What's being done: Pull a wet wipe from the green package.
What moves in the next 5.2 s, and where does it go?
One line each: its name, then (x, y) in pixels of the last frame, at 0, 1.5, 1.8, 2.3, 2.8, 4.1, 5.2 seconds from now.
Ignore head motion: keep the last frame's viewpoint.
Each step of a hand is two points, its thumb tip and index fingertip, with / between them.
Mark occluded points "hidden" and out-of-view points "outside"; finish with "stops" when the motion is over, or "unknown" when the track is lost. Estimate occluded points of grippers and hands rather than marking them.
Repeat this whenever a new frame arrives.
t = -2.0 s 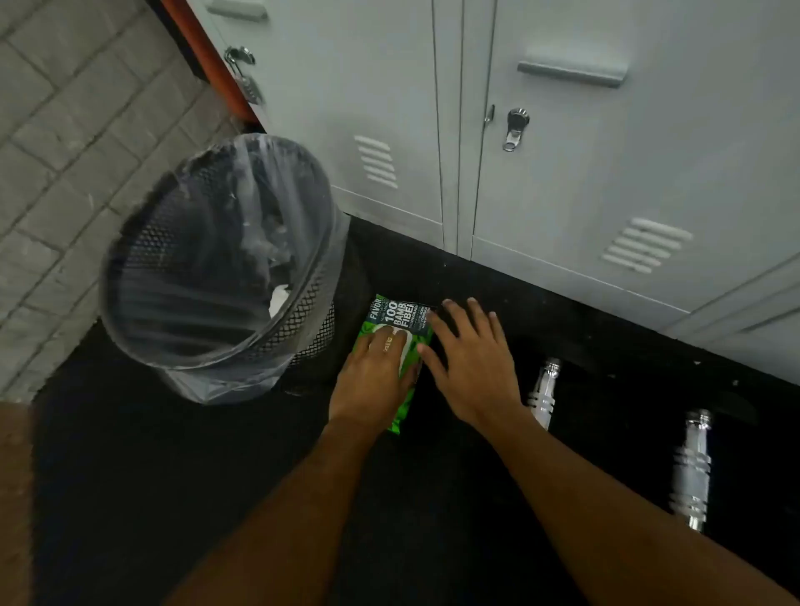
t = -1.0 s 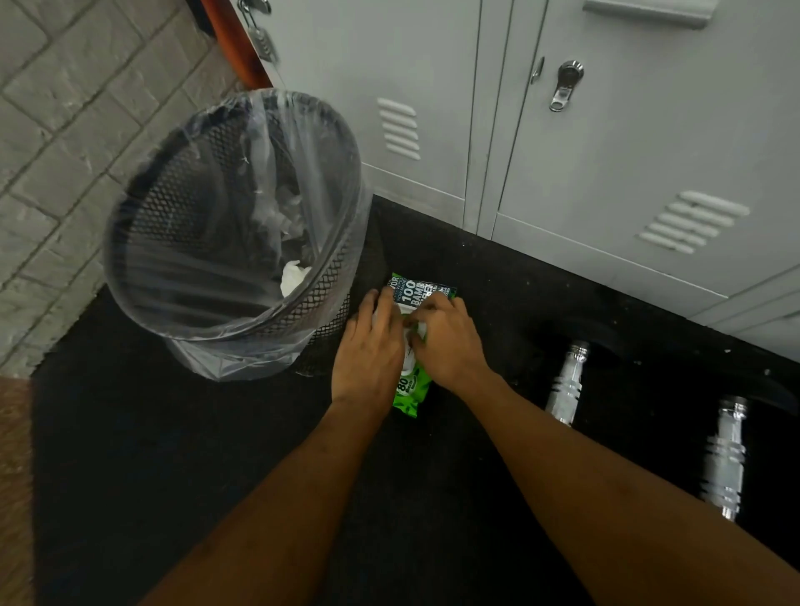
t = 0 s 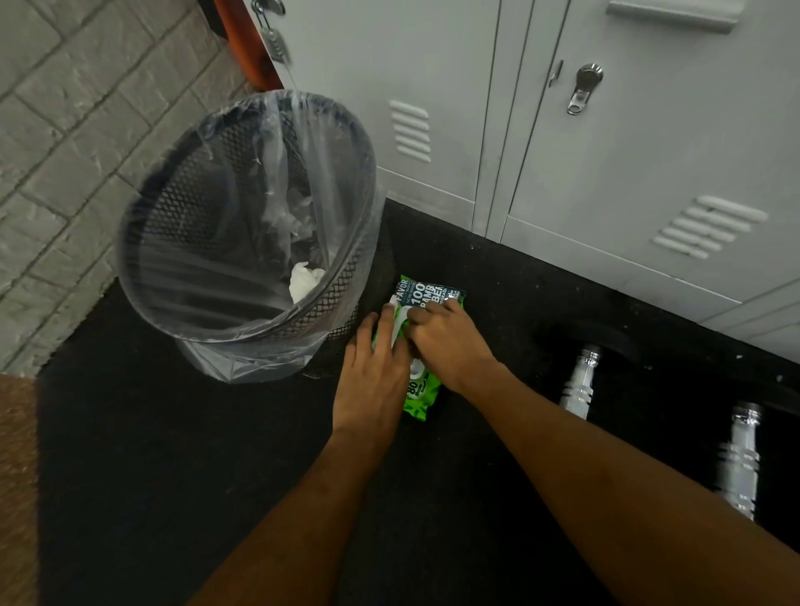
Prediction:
white wet wipe: hidden (433, 325) (442, 300) (468, 293) (501, 345) (499, 350) (476, 376)
left hand: (391, 370)/(393, 343) (395, 368)/(396, 345) (389, 364)/(394, 346) (391, 362)/(394, 341) (393, 358)/(395, 338) (415, 351)/(401, 323) (423, 366)/(417, 345)
right hand: (413, 343)/(406, 334) (429, 313)/(436, 315) (461, 262)/(449, 274) (492, 245)/(488, 260) (470, 291)/(485, 308) (472, 349)/(477, 309) (458, 344)/(450, 327)

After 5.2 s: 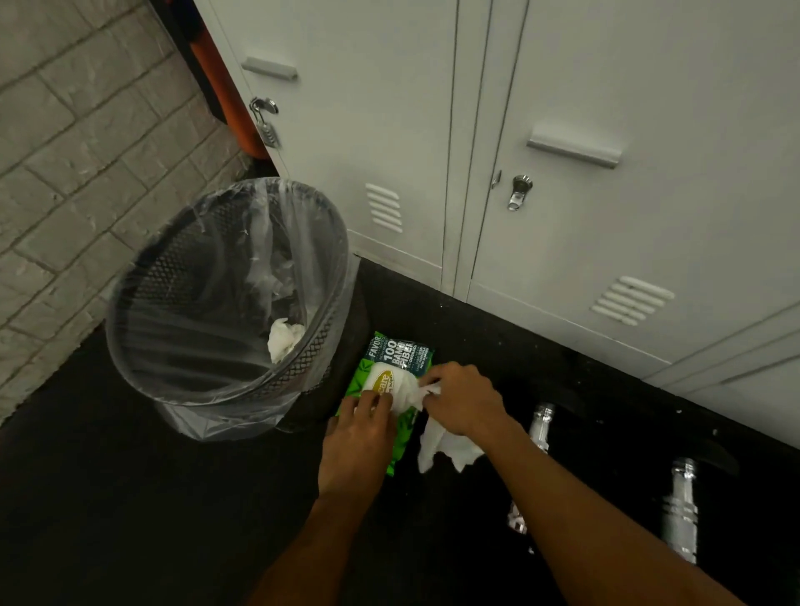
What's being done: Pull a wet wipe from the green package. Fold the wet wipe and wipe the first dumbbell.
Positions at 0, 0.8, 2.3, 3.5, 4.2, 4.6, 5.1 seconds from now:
white wet wipe: (440, 431) (522, 400) (667, 387) (592, 404) (617, 396) (625, 403) (542, 376)
left hand: (392, 421)/(387, 400) (499, 360)/(500, 334) (588, 314)/(590, 316) (496, 369)/(538, 356) (605, 364)/(614, 364) (606, 366)/(622, 365) (551, 347)/(546, 322)
right hand: (424, 400)/(417, 384) (556, 337)/(540, 282) outside/(748, 334) (663, 391)/(665, 373) (643, 421)/(629, 383) (651, 449)/(629, 373) (680, 412)/(696, 317)

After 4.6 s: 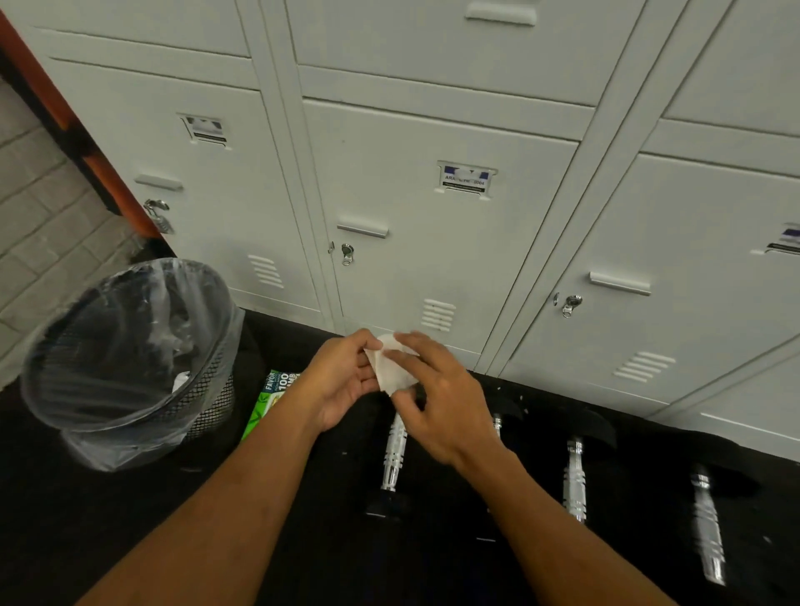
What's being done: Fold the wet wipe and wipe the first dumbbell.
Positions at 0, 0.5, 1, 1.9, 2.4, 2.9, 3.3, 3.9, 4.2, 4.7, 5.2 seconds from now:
white wet wipe: (391, 365) (352, 361) (358, 424) (410, 414) (409, 428) (404, 457) (404, 451) (411, 418) (404, 456) (404, 454) (409, 420)
left hand: (381, 347)/(395, 346) (349, 341)/(353, 329) (357, 408)/(361, 401) (412, 415)/(408, 411) (408, 436)/(406, 424) (399, 463)/(401, 452) (402, 453)/(397, 449) (410, 418)/(404, 412) (404, 457)/(398, 454) (404, 453)/(401, 448) (408, 412)/(402, 407)
right hand: (397, 383)/(389, 347) (398, 357)/(408, 312) (401, 436)/(422, 400) (395, 485)/(398, 505) (394, 481)/(389, 495) (402, 483)/(394, 498) (400, 483)/(396, 498) (399, 484)/(398, 500) (396, 485)/(389, 494) (393, 484)/(382, 496) (389, 490)/(391, 503)

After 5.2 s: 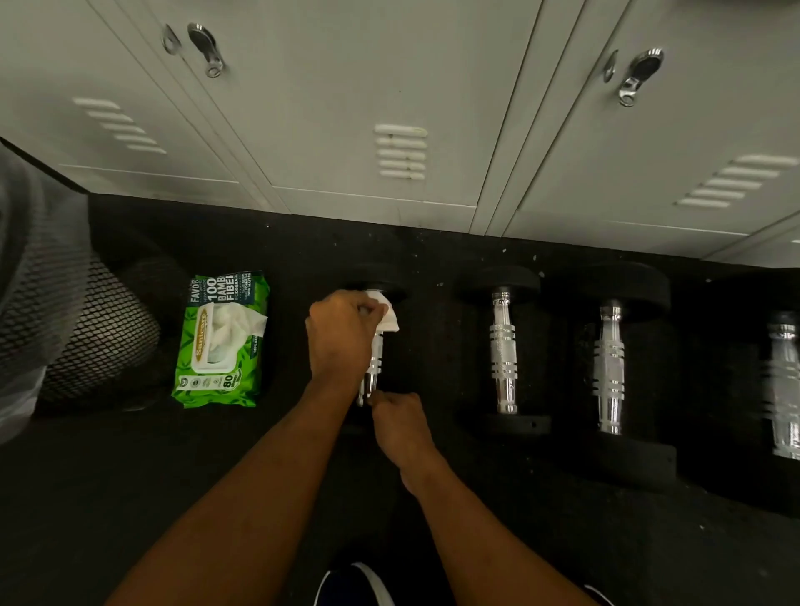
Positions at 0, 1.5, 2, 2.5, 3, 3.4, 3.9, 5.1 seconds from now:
white wet wipe: (384, 314) (377, 311) (370, 361) (368, 334) (370, 329) (366, 362) (368, 304) (368, 306)
left hand: (381, 304)/(373, 298) (368, 296)/(368, 302) (366, 349)/(364, 365) (354, 328)/(365, 343) (361, 319)/(368, 334) (352, 356)/(360, 378) (356, 304)/(364, 308) (355, 303)/(360, 312)
right hand: (371, 399)/(372, 419) (378, 405)/(369, 409) (376, 409)/(370, 414) (388, 409)/(382, 404) (380, 410)/(374, 410) (379, 406)/(371, 407) (375, 408)/(374, 406) (372, 410)/(371, 407)

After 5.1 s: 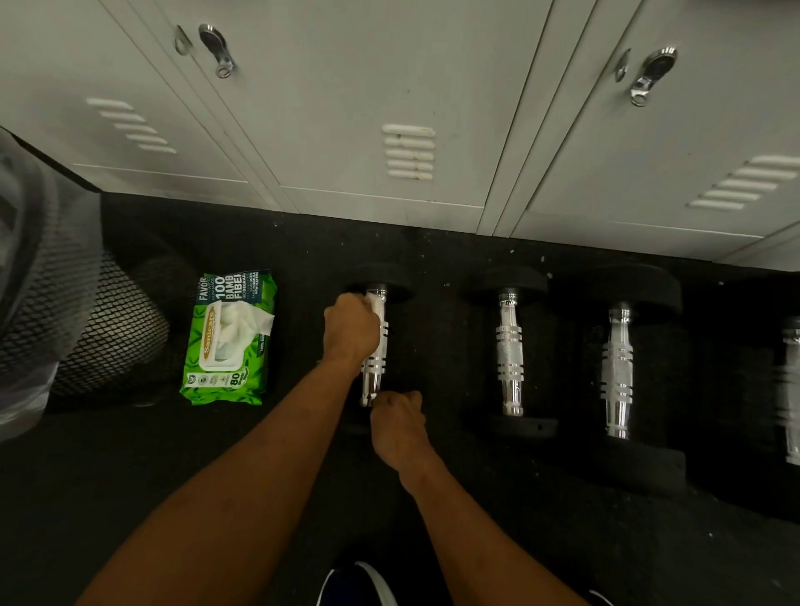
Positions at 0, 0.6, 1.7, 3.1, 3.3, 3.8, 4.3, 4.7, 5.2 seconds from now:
white wet wipe: (374, 306) (372, 364) (378, 318) (385, 347) (386, 341) (388, 327) (383, 346) (388, 318) (380, 359)
left hand: (361, 302)/(366, 312) (359, 353)/(365, 377) (373, 298)/(360, 299) (373, 386)/(401, 378) (366, 371)/(396, 366) (371, 344)/(401, 325) (367, 373)/(393, 371) (375, 329)/(405, 306) (375, 392)/(400, 376)
right hand: (377, 410)/(376, 407) (384, 403)/(383, 406) (386, 402)/(381, 407) (385, 393)/(406, 378) (387, 394)/(394, 388) (381, 394)/(387, 385) (386, 392)/(397, 385) (384, 394)/(393, 383) (383, 398)/(393, 389)

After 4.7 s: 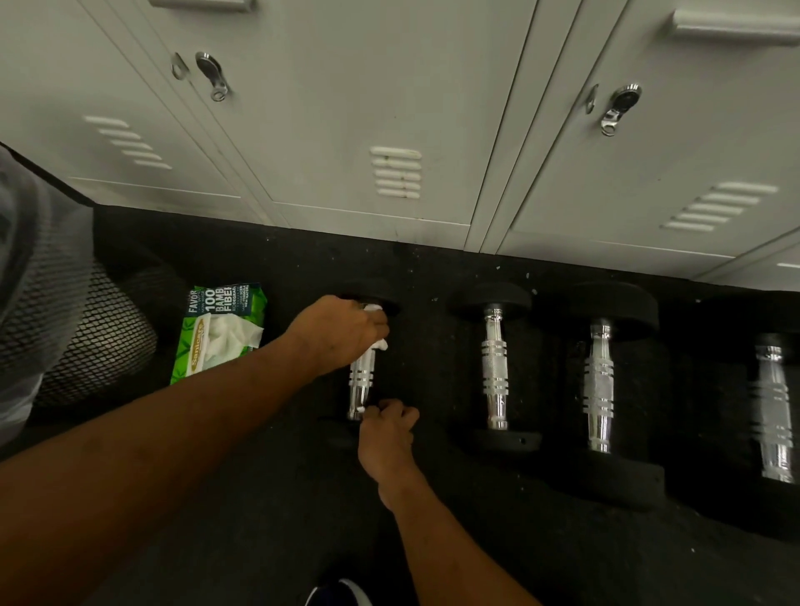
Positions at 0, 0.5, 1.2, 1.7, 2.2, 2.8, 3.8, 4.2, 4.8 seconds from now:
white wet wipe: (376, 332) (368, 373) (372, 342) (368, 375) (368, 338) (369, 332) (380, 340) (372, 369) (372, 348)
left hand: (363, 342)/(393, 321) (362, 406)/(387, 390) (357, 368)/(392, 339) (360, 391)/(385, 379) (346, 363)/(370, 333) (366, 321)/(355, 322) (369, 349)/(394, 319) (358, 411)/(367, 400) (360, 348)/(373, 327)
right hand: (371, 408)/(380, 397) (369, 411)/(380, 402) (375, 412)/(380, 408) (379, 412)/(387, 405) (376, 410)/(382, 405) (375, 407)/(381, 402) (375, 409)/(380, 403) (370, 402)/(390, 385) (371, 404)/(386, 380)

